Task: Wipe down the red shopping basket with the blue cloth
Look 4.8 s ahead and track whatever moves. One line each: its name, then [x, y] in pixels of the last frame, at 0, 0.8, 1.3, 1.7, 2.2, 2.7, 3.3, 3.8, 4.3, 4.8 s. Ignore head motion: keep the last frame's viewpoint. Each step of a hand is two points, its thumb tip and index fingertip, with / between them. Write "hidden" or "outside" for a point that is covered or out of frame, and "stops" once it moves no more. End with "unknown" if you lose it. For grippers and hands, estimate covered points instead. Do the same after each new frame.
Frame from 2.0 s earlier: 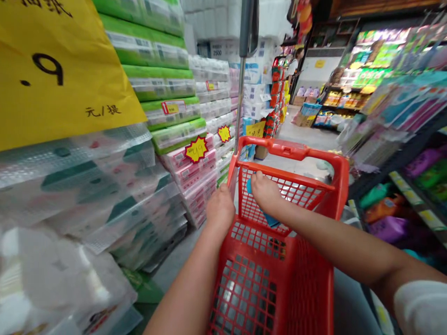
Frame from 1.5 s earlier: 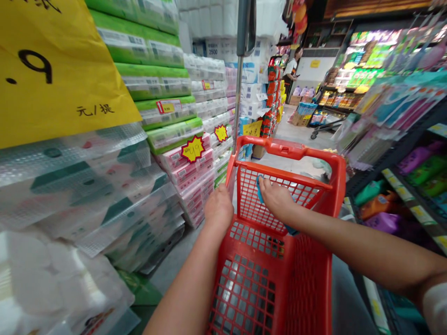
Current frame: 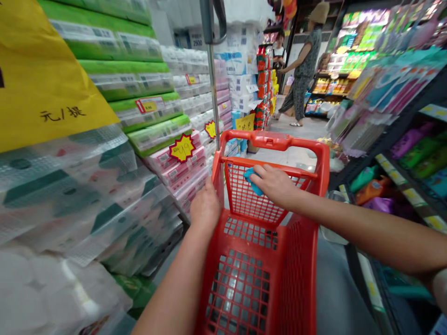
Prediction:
blue cloth: [254, 181] [269, 200] [251, 208] [255, 194] [266, 219] [279, 240] [267, 251] [254, 271] [275, 253] [292, 255]
red shopping basket: [261, 234] [260, 236] [261, 238] [257, 253] stops
left hand: [213, 192]/[209, 180] [211, 193]/[210, 181] [222, 185]/[221, 179] [252, 197]/[240, 187] [239, 187]/[236, 178] [259, 244]/[254, 231] [237, 229]/[230, 228] [233, 238]/[229, 231] [249, 263]/[242, 254] [297, 282]/[284, 250]
right hand: [257, 182]/[252, 179] [267, 193]/[269, 197] [249, 194]/[237, 187] [250, 182]/[247, 192] [270, 189]/[260, 205] [293, 199]/[274, 219] [295, 207]/[274, 203] [289, 253]/[284, 247] [301, 234]/[286, 228] [284, 243]/[267, 229]

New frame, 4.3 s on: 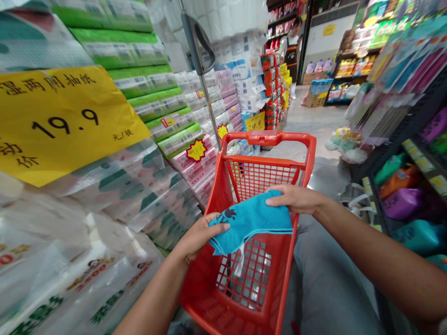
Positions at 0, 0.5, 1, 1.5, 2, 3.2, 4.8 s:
blue cloth: [250, 221] [262, 222] [245, 216] [252, 211] [236, 179] [251, 183] [261, 192]
red shopping basket: [253, 233] [253, 233] [253, 233] [253, 233] [254, 220] [238, 214] [237, 218]
left hand: [230, 225]/[230, 223] [263, 239]/[263, 222] [245, 211]/[249, 208] [254, 201]/[257, 200] [234, 179]/[230, 170] [249, 186]/[249, 176] [261, 198]/[262, 188]
right hand: [264, 205]/[262, 204] [251, 211]/[245, 204] [248, 253]/[237, 225] [254, 203]/[245, 195] [267, 195]/[280, 205] [251, 202]/[260, 217] [252, 206]/[261, 217]

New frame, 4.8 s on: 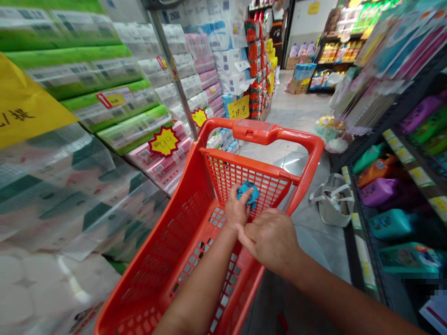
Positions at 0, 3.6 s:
blue cloth: [248, 195] [237, 210]
red shopping basket: [220, 231] [209, 229]
left hand: [248, 201]/[249, 189] [232, 211]/[232, 204]
right hand: [239, 223]/[251, 236] [234, 227]/[247, 244]

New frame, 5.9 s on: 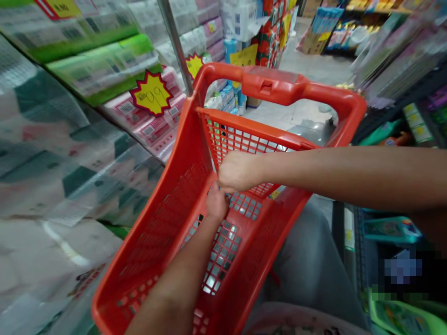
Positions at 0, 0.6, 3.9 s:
red shopping basket: [223, 205] [223, 207] [233, 213]
left hand: [230, 198]/[234, 190] [221, 197]/[228, 190] [252, 307]/[262, 290]

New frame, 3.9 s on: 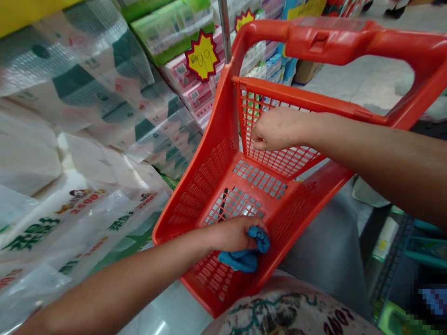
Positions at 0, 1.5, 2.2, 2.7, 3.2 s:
blue cloth: [248, 249] [295, 195] [264, 232] [249, 247] [226, 280]
left hand: [255, 250]/[267, 244] [299, 190]/[312, 178] [266, 231]/[275, 221] [258, 237]/[264, 228] [233, 279]/[248, 267]
right hand: [253, 147]/[260, 143] [259, 156]/[259, 151] stops

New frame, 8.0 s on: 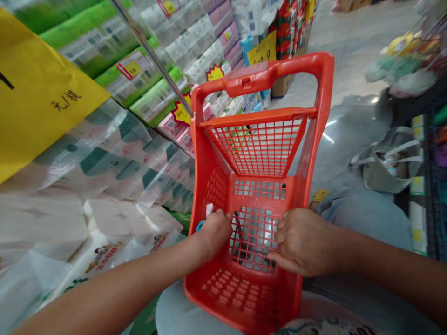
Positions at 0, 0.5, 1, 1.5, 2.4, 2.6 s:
blue cloth: [202, 223] [193, 198] [189, 180] [205, 192] [193, 216] [193, 231]
red shopping basket: [255, 195] [240, 202] [233, 202] [233, 203] [234, 212] [232, 215]
left hand: [219, 226]/[222, 226] [211, 192]/[214, 195] [218, 187]/[215, 182] [231, 203]/[228, 196] [192, 210]/[198, 205] [189, 227]/[197, 221]
right hand: [269, 254]/[289, 256] [261, 254]/[279, 255] [256, 253]/[274, 254] [253, 250]/[271, 250] [255, 252]/[272, 253] [257, 239]/[263, 245]

